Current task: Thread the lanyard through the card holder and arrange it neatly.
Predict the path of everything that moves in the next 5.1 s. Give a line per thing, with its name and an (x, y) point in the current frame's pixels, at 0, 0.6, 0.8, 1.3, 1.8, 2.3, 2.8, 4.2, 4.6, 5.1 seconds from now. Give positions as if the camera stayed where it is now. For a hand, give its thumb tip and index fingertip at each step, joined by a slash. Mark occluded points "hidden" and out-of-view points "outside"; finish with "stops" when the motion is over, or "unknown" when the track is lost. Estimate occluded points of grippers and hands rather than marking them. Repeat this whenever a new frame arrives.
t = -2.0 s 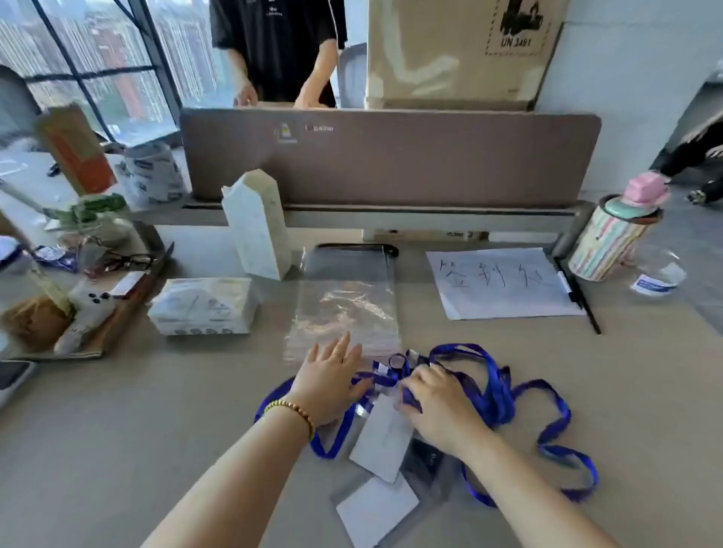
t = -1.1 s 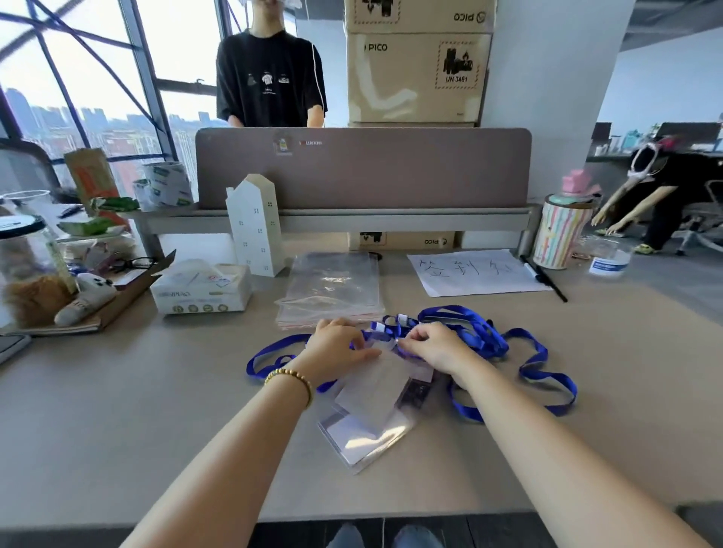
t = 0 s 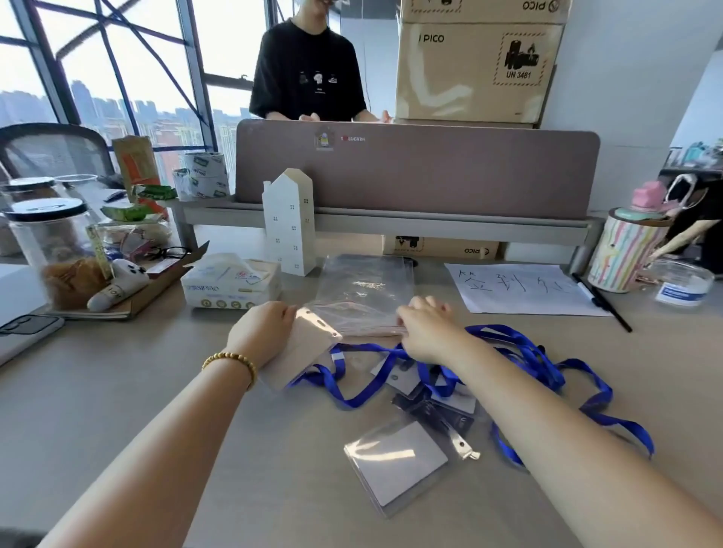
clear card holder: (300, 348) (277, 330) (300, 319) (370, 275) (387, 300) (393, 306) (391, 321) (376, 302) stops
blue lanyard: (359, 379) (363, 362) (357, 355) (363, 357) (374, 363) (386, 365) (387, 337) (407, 387) (412, 381) (415, 381)
left hand: (291, 302)/(287, 322) (265, 292)/(268, 313) (270, 300)/(281, 289) (387, 285)/(380, 276) (383, 289)/(380, 297) (398, 285)/(387, 291) (380, 296)/(380, 319) (374, 281)/(368, 258) (369, 273)/(374, 270) (373, 269)/(376, 259)
right hand: (408, 332)/(398, 321) (366, 315)/(371, 322) (374, 273)/(380, 275) (389, 253)/(395, 247) (400, 255)/(399, 265) (397, 282)/(393, 274) (456, 202)/(450, 212) (388, 275)/(401, 278) (386, 281)/(399, 288) (385, 291)/(396, 299)

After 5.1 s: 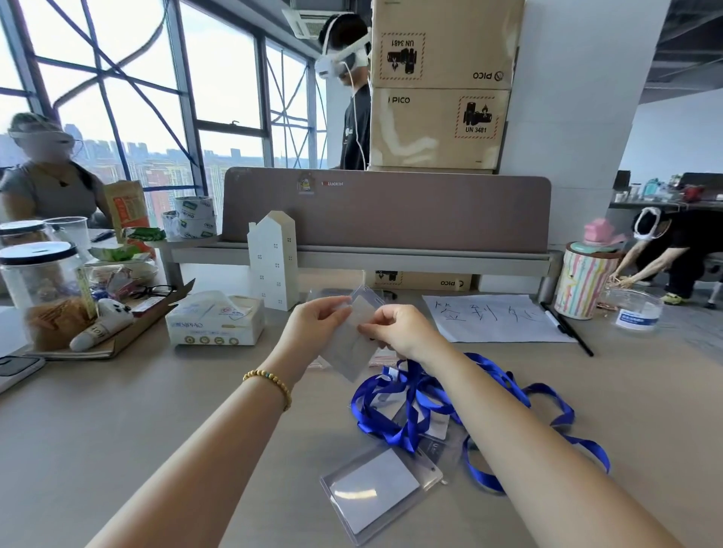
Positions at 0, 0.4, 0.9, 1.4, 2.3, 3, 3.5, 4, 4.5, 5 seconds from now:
clear card holder: (354, 334) (345, 323) (334, 376) (345, 388) (337, 374) (352, 353) (355, 332) (370, 325) (366, 331) (400, 346)
blue lanyard: (384, 407) (389, 405) (395, 395) (396, 351) (385, 391) (363, 321) (360, 306) (373, 301) (369, 312) (400, 322)
left hand: (347, 303)/(350, 294) (330, 291)/(327, 294) (362, 340)/(369, 346) (369, 352)/(365, 357) (349, 333)/(362, 338) (354, 316)/(366, 308) (339, 296)/(353, 297) (336, 299)/(353, 287) (332, 312)/(350, 295) (318, 345)/(316, 323)
right hand: (359, 323)/(368, 330) (373, 341)/(372, 357) (394, 364)/(397, 382) (365, 298)/(355, 315) (393, 378)/(389, 403) (373, 323)/(362, 318) (392, 345)/(378, 316) (406, 327)/(399, 319) (386, 318)/(394, 326) (423, 323)/(414, 333)

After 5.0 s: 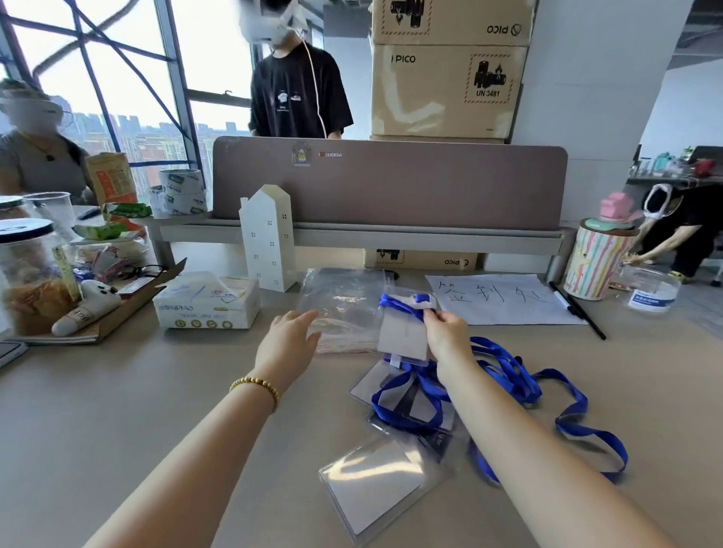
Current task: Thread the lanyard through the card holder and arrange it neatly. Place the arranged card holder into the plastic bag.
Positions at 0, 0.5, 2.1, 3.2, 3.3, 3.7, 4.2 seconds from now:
clear card holder: (403, 331) (387, 348) (378, 351) (361, 339) (359, 337) hidden hidden
blue lanyard: (403, 305) (380, 325) hidden (363, 327) (362, 327) hidden hidden
clear zip plastic bag: (342, 307) (346, 298) (363, 337) (371, 352) (367, 352) (374, 354) (382, 353)
left hand: (316, 329)/(314, 306) (306, 322)/(313, 327) (380, 333)/(384, 327) (326, 346)/(328, 337) (317, 344)/(303, 364) (372, 332)/(369, 322) (382, 315)/(383, 314)
right hand: (429, 307)/(419, 317) (403, 324)/(398, 342) (377, 348)/(364, 336) (418, 332)/(413, 338) (409, 325)/(407, 332) (380, 326)/(380, 332) (386, 313)/(385, 319)

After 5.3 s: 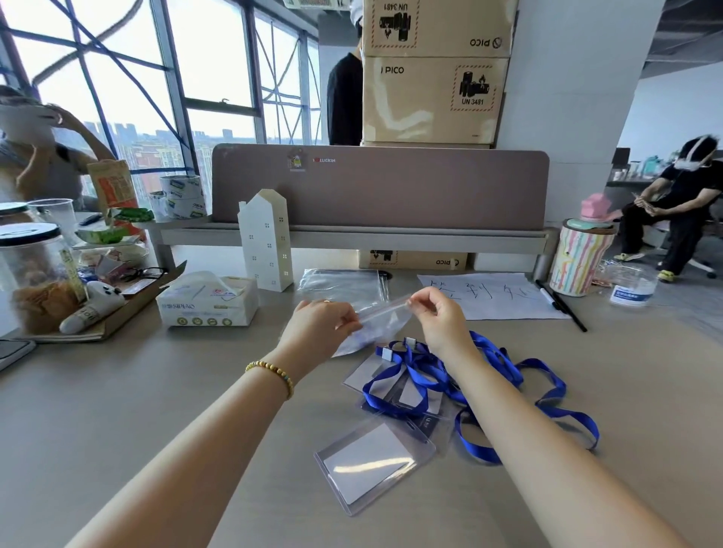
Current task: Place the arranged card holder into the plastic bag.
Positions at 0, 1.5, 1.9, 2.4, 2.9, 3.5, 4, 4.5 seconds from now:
clear card holder: hidden (351, 331) (351, 329) (321, 318) (304, 358) (311, 378) (313, 376) (312, 388)
blue lanyard: hidden (371, 330) (370, 325) (341, 316) (324, 358) (323, 370) (320, 372) (318, 379)
clear zip plastic bag: (373, 324) (358, 311) (356, 305) (332, 264) (322, 298) (331, 355) (326, 358) (312, 381)
left hand: (359, 314)/(354, 317) (316, 296)/(312, 305) (295, 289)/(306, 289) (256, 202)/(267, 202) (239, 234)/(244, 240) (277, 317)/(298, 348) (266, 335)/(278, 355) (260, 370)/(232, 353)
right hand: (411, 299)/(407, 304) (430, 276)/(421, 280) (431, 267)/(423, 271) (408, 201)/(399, 202) (407, 231)/(400, 239) (388, 314)/(385, 320) (378, 304)/(379, 322) (365, 359)/(371, 338)

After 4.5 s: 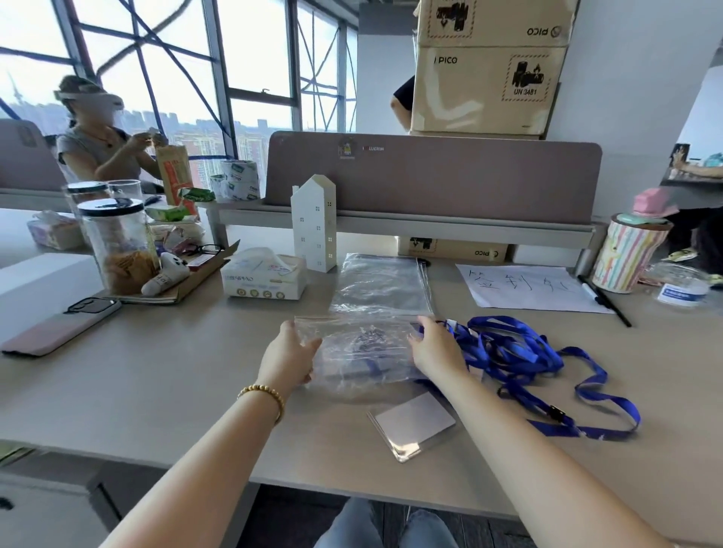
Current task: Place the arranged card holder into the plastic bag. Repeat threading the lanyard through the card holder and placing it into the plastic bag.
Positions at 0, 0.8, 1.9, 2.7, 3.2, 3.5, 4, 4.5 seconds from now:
clear card holder: (361, 356) hidden (369, 359) (379, 330) (558, 332) (668, 353) (685, 360) (683, 354)
blue lanyard: (367, 349) hidden (368, 353) (380, 324) (560, 326) (668, 349) (686, 358) (686, 351)
clear zip plastic bag: (361, 350) (362, 364) (360, 367) (366, 326) (537, 328) (643, 345) (669, 358) (672, 357)
left hand: (317, 336)/(291, 320) (369, 356)/(353, 329) (309, 337)/(292, 334) (318, 301)/(319, 305) (481, 302)/(475, 294) (569, 315)/(566, 304) (602, 336)/(610, 339) (642, 362)/(624, 358)
right hand: (411, 333)/(416, 316) (371, 345)/(375, 323) (415, 327)/(417, 330) (416, 317)/(421, 320) (612, 318)/(611, 332) (722, 351)/outside outside (692, 357)/(688, 361)

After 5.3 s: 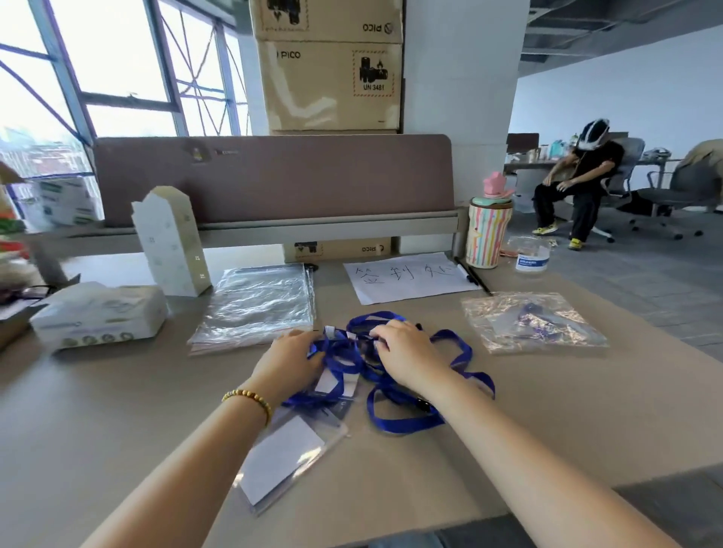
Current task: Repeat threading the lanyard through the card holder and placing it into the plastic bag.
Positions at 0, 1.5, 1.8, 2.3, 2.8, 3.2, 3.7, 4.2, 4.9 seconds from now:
clear card holder with printed card: hidden (303, 354) (301, 357) (301, 352) (287, 335) (276, 291) (272, 272) (259, 256) (277, 262)
blue lanyard with white clip: (345, 359) (356, 365) (350, 372) (353, 366) (350, 347) (363, 313) (365, 306) (358, 255) (331, 336)
left hand: (324, 349)/(324, 332) (311, 359)/(298, 354) (308, 362)/(292, 351) (310, 356)/(294, 334) (266, 322)/(260, 309) (263, 270)/(275, 285) (261, 258)/(268, 276) (240, 236)/(246, 255) (270, 252)/(270, 272)
right hand: (378, 336)/(369, 328) (341, 324)/(344, 327) (335, 323)/(339, 330) (341, 321)/(341, 325) (341, 298)/(335, 300) (314, 252)/(309, 264) (321, 281)/(323, 283) (365, 223)/(355, 236) (305, 263)/(305, 262)

